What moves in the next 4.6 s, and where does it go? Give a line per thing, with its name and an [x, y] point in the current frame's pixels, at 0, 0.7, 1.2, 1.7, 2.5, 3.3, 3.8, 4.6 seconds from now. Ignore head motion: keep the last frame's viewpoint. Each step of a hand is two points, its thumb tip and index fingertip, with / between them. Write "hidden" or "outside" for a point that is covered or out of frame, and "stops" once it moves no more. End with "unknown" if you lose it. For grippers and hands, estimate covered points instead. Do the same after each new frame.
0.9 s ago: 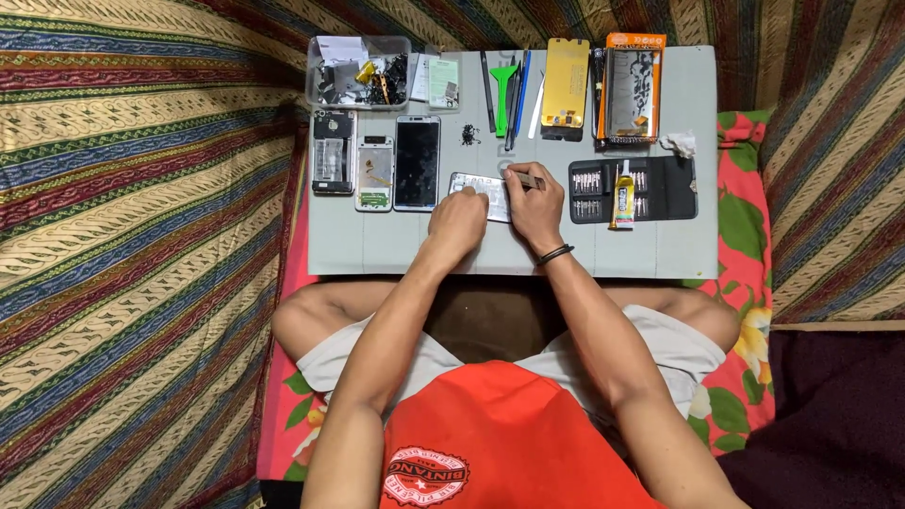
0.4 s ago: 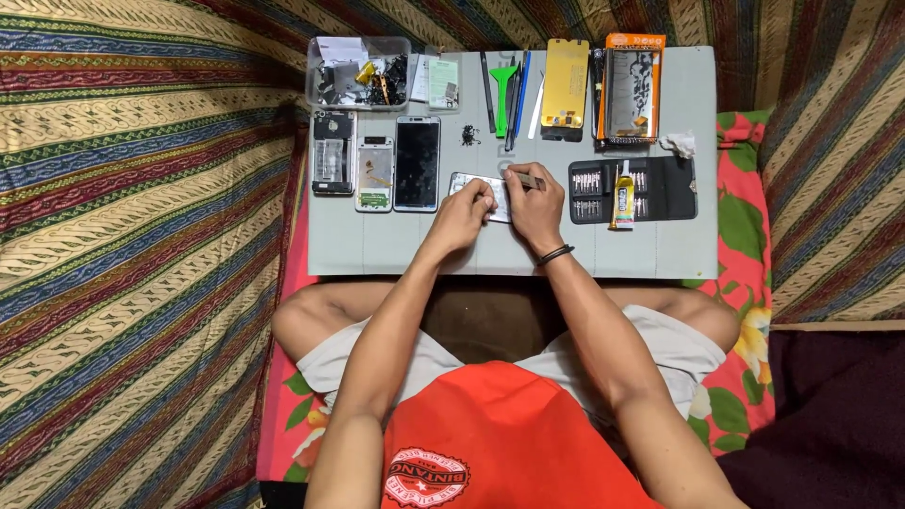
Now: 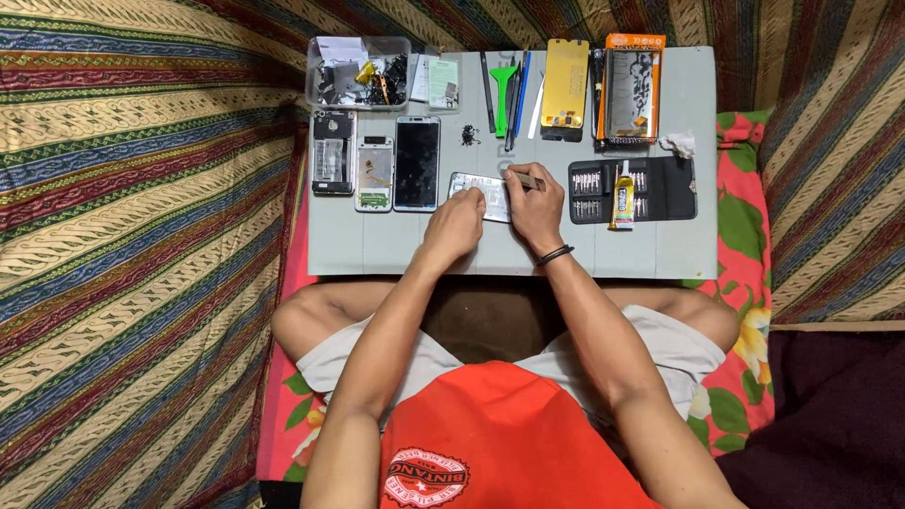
left hand: [480, 206]/[480, 209] [479, 211]/[480, 215] [479, 222]/[480, 217] [478, 222]/[471, 221] [480, 221]/[475, 212] [496, 210]/[498, 210] [481, 211]/[478, 212] [483, 215]/[471, 217]

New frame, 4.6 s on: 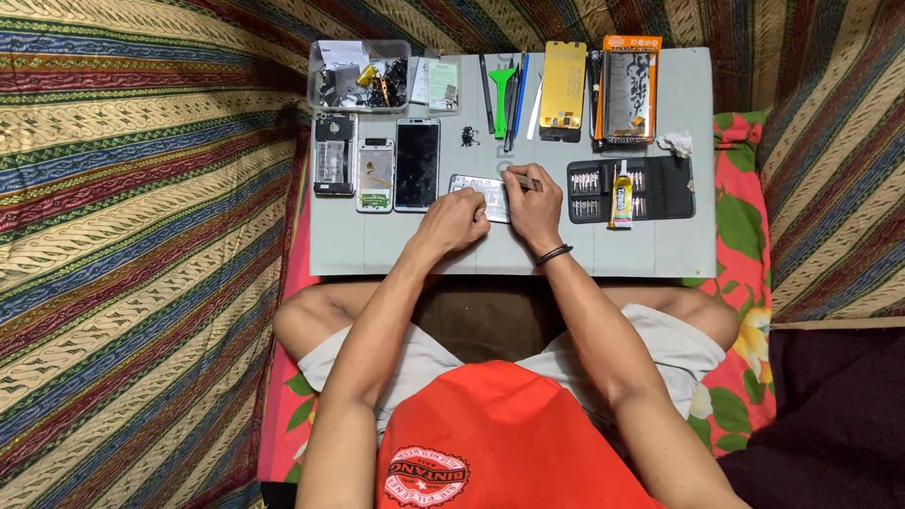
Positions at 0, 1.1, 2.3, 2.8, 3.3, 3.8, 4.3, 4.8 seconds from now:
flat metal scraper blade: [526, 181] [525, 182] [526, 182] [526, 183] [529, 181] [548, 181] [543, 183] [534, 190]
left hand: [482, 216]/[470, 217] [474, 204]/[465, 210] [455, 135]/[467, 131] [456, 149]/[456, 149] [463, 169]/[461, 161] [488, 220]/[490, 184] [497, 207]/[487, 171] [495, 206]/[489, 174]
right hand: [505, 173]/[509, 175] [507, 174]/[510, 175] [506, 173]/[510, 176] [506, 174]/[510, 175] [507, 173]/[511, 175] [527, 170]/[527, 168] [524, 180]/[523, 186] [519, 191]/[517, 199]

